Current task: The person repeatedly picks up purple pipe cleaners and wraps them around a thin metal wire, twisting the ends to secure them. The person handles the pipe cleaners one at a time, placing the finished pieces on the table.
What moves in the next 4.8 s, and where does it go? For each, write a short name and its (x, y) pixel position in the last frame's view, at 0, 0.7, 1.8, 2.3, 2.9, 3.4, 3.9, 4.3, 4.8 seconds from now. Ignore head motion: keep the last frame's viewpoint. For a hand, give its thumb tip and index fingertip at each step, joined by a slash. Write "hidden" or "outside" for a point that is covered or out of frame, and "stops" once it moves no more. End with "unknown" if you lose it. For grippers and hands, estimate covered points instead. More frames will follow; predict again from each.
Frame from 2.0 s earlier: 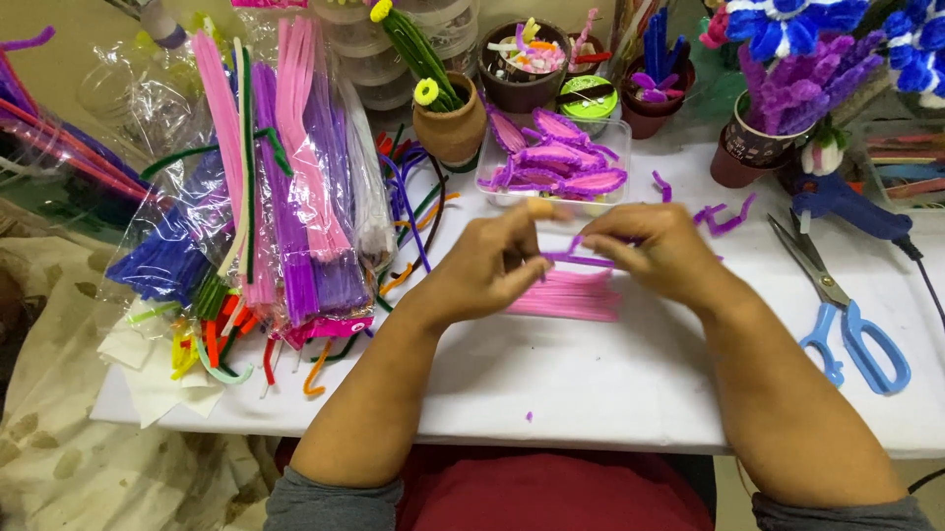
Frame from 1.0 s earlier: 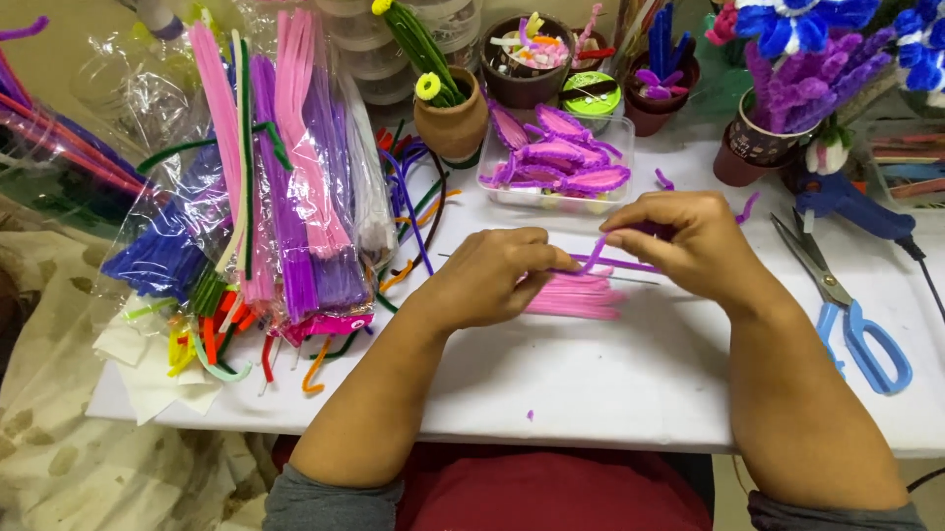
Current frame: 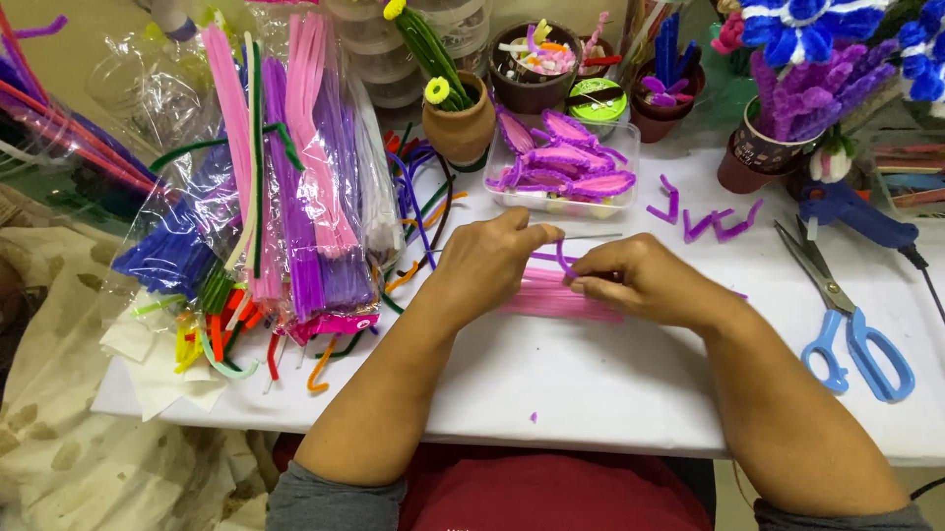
purple pipe cleaner: (563, 257) (593, 265) (577, 260) (575, 248) (575, 243) (582, 236) (602, 250) (576, 187) (574, 209)
thin metal wire: (591, 236) (573, 265) hidden (584, 221) (588, 216) (604, 212) (591, 260) hidden hidden
left hand: (526, 244)/(552, 240) (540, 263)/(562, 267) (523, 251)/(554, 256) (524, 231)/(557, 231) (524, 231)/(536, 246) (539, 232)/(545, 247) (548, 272)/(575, 253) (543, 228)/(557, 189) (522, 223)/(532, 235)
right hand: (577, 289)/(564, 286) (608, 261)/(600, 260) (604, 271)/(595, 267) (592, 280)/(577, 279) (591, 281)/(580, 277) (592, 263)/(583, 261) (612, 226)/(607, 225) (615, 207)/(594, 208) (605, 227)/(606, 229)

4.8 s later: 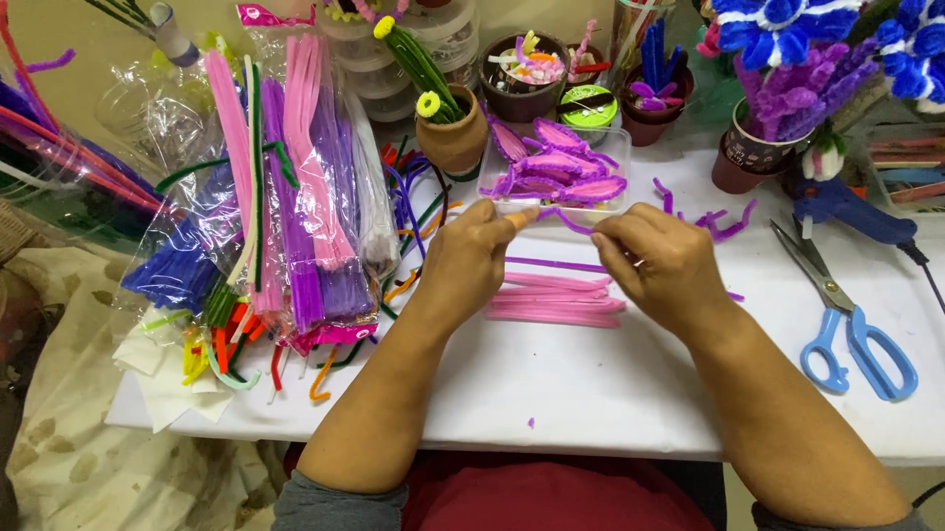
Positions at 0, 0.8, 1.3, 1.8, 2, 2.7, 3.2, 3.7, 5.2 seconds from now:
purple pipe cleaner: (561, 215) (568, 241) (555, 210) (561, 201) (560, 234) (584, 257) (567, 241) (563, 218) (571, 247)
thin metal wire: hidden hidden hidden hidden (563, 235) (565, 268) (563, 242) hidden (556, 249)
left hand: (510, 231)/(521, 243) (507, 252)/(528, 255) (496, 229)/(511, 237) (512, 235)/(529, 229) (498, 247)/(506, 256) (509, 272)/(514, 283) (505, 253)/(519, 261) (506, 240)/(522, 241) (514, 261)/(537, 249)

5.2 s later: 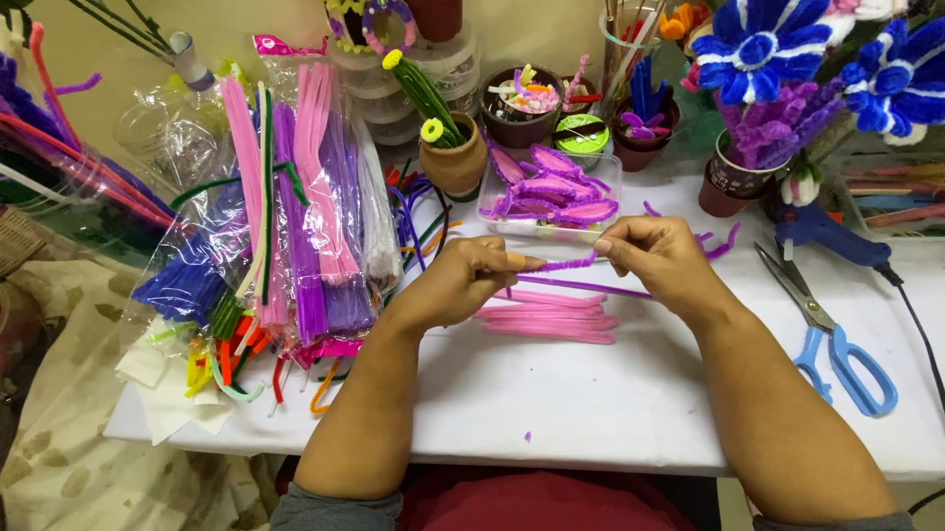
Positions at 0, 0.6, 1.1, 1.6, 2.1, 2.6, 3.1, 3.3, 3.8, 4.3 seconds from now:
purple pipe cleaner: (569, 264) (572, 233) (560, 259) (561, 256) (560, 271) (562, 275) (563, 257) (566, 253) (575, 243) (584, 231)
thin metal wire: (554, 265) (557, 241) (546, 261) (540, 259) (543, 271) (550, 277) (538, 257) (556, 264) (561, 260) (551, 244)
left hand: (513, 276)/(536, 266) (532, 259)/(546, 250) (535, 268)/(535, 268) (527, 269)/(523, 267) (523, 270)/(527, 270) (546, 271)/(547, 280) (527, 260)/(525, 260) (550, 259)/(534, 273) (547, 258)/(536, 272) (540, 252)/(535, 263)
right hand: (599, 245)/(597, 257) (597, 235)/(595, 244) (601, 251)/(595, 231) (607, 257)/(604, 253) (593, 278)/(587, 281) (573, 277)/(572, 283) (593, 261)/(591, 214) (565, 269)/(563, 255) (576, 253)/(585, 261) (633, 227)/(668, 164)

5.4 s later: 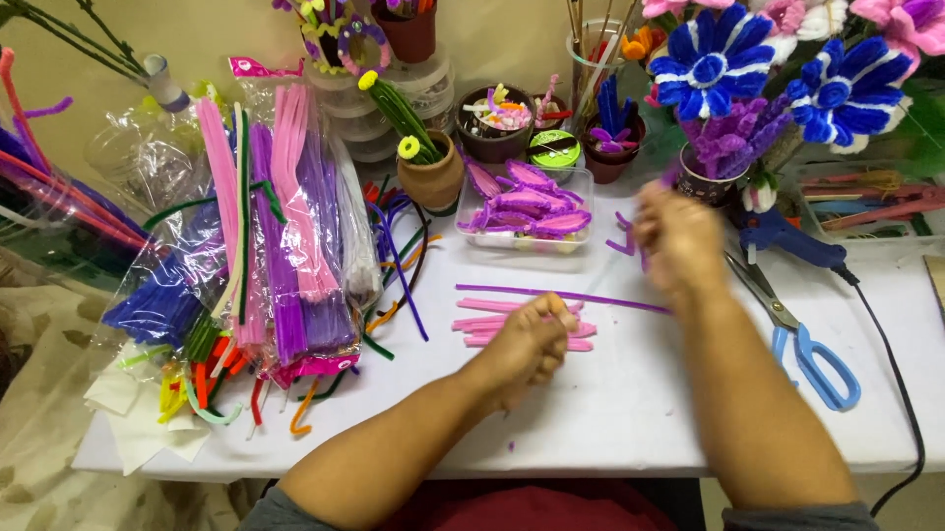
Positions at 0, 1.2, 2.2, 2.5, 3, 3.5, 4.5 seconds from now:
purple pipe cleaner: (669, 180) (645, 211) stops
thin metal wire: (598, 280) (511, 268) (551, 323) (553, 328) (556, 310) (521, 250) (522, 259)
purple pipe cleaner: (591, 298) (570, 263) (555, 286) (551, 292) (545, 286) (527, 274) (521, 288)
left hand: (569, 318)/(568, 319) (475, 272)/(479, 269) (530, 322)/(520, 327) (533, 327)/(522, 329) (538, 314)/(532, 320) (516, 258)/(511, 261) (513, 267)/(511, 260)
right hand: (650, 187)/(649, 209) (587, 251)/(580, 260) (574, 269)/(559, 284) (568, 272)/(556, 287) (566, 261)/(559, 273) (541, 276)/(534, 280) (542, 308)/(537, 308)

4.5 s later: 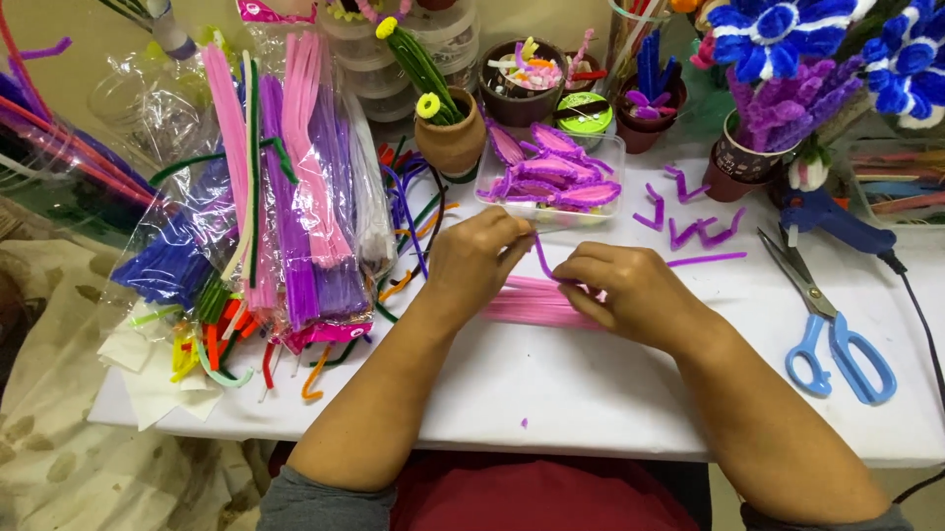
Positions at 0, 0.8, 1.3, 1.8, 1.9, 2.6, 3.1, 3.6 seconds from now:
thin metal wire: (543, 232) (570, 289) (571, 285) (571, 283) (567, 274) (557, 243) (554, 246) (558, 253)
purple pipe cleaner: (545, 263) (585, 257) (589, 258) (586, 259) (582, 254) (566, 250) stops
left hand: (533, 239)/(532, 232) (560, 287)/(563, 286) (559, 284)/(564, 282) (553, 279)/(560, 277) (565, 279)/(571, 270) (552, 251)/(561, 243) (544, 261)/(556, 232) (544, 266)/(565, 222)
right hand: (562, 284)/(557, 284) (597, 237)/(593, 235) (599, 238)/(594, 234) (596, 245)/(593, 242) (593, 236)/(589, 235) (580, 277)/(573, 273) (587, 248)/(578, 243) (587, 256)/(579, 249)

